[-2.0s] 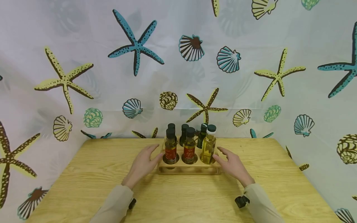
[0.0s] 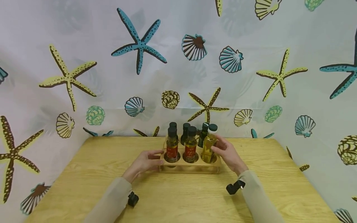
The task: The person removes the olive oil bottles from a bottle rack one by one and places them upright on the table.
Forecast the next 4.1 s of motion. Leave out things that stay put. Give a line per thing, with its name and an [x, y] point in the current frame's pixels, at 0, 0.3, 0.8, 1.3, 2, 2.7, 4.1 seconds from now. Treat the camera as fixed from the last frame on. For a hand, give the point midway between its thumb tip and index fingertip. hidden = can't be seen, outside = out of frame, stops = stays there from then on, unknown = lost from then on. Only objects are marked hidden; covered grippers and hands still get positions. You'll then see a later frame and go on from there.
yellow olive oil bottle with black label: [209, 145] [209, 145] [209, 146] [209, 146] [209, 146] [211, 143] [218, 134]
right hand: [200, 137] [199, 137] [199, 138] [199, 139] [200, 138] [202, 134] [210, 127]

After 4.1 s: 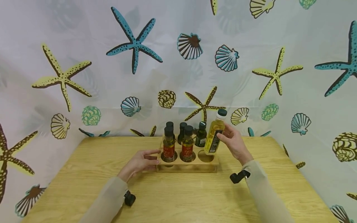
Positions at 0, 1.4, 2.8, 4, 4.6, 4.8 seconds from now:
yellow olive oil bottle with black label: [215, 133] [227, 128] stops
right hand: [207, 126] [216, 122] [220, 125] [219, 122] [222, 123] [221, 124]

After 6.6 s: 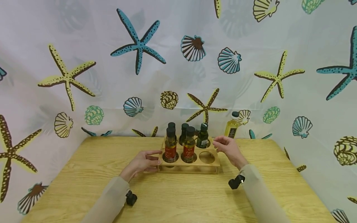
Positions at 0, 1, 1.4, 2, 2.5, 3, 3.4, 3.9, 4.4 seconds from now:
olive oil bottle with red label: [189, 146] [189, 146] [189, 146] [189, 146] [189, 146] [189, 146] [189, 144] [192, 141] [196, 139]
right hand: [201, 139] [189, 141] [185, 138] [180, 137] [178, 138] [179, 137] [178, 137] [183, 132] [187, 130]

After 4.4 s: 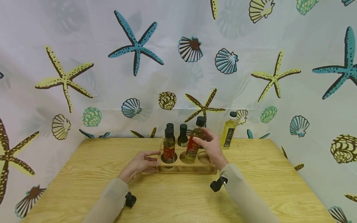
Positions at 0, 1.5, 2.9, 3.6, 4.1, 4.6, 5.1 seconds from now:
olive oil bottle with red label: [195, 139] [215, 136] [231, 139] [238, 139] [241, 136] stops
right hand: [185, 130] [203, 127] [217, 130] [224, 129] [226, 127] stops

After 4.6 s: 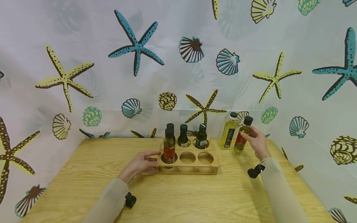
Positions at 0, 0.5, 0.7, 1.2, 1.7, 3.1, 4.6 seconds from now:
right hand: [227, 127] [227, 126] [228, 127] [229, 127] [229, 127] [230, 127] [223, 135]

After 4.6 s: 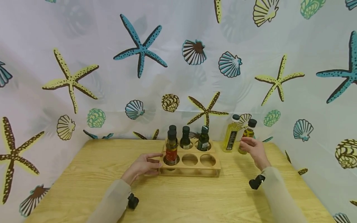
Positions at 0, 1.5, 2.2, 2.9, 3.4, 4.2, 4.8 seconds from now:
right hand: [225, 137] [197, 144] [187, 146] [179, 146] [171, 144] [162, 141] [162, 142]

